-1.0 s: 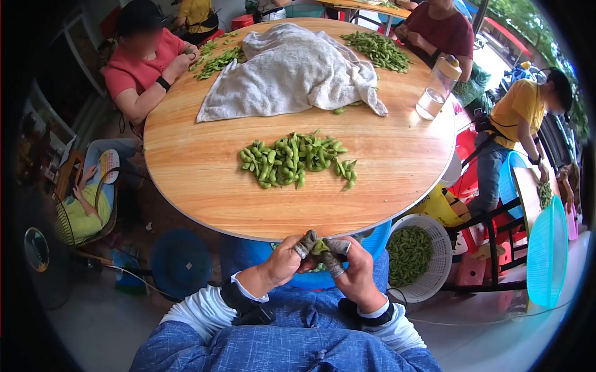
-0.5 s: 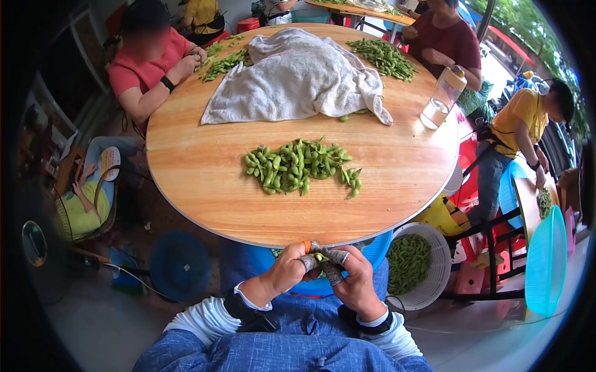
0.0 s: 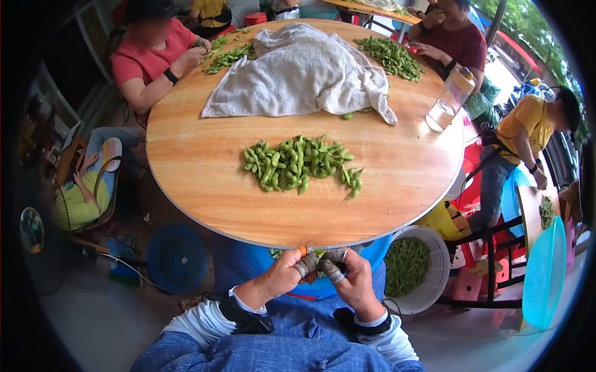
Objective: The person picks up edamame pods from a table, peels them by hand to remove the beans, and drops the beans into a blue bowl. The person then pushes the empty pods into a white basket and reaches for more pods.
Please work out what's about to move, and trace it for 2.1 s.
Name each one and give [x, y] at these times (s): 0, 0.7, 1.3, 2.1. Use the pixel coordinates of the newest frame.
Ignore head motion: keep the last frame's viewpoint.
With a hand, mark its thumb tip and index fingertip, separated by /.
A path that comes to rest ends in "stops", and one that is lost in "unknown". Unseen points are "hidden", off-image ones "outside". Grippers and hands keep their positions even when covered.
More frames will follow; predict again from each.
green edamame pod: hidden hidden [308, 206] [321, 256]
left hand: [316, 259]/[321, 262] [299, 192]/[305, 186] [305, 208]/[298, 201] [316, 258]/[314, 266]
right hand: [326, 267]/[325, 258] [409, 267]/[417, 255] [345, 252]/[348, 235] [335, 260]/[329, 249]

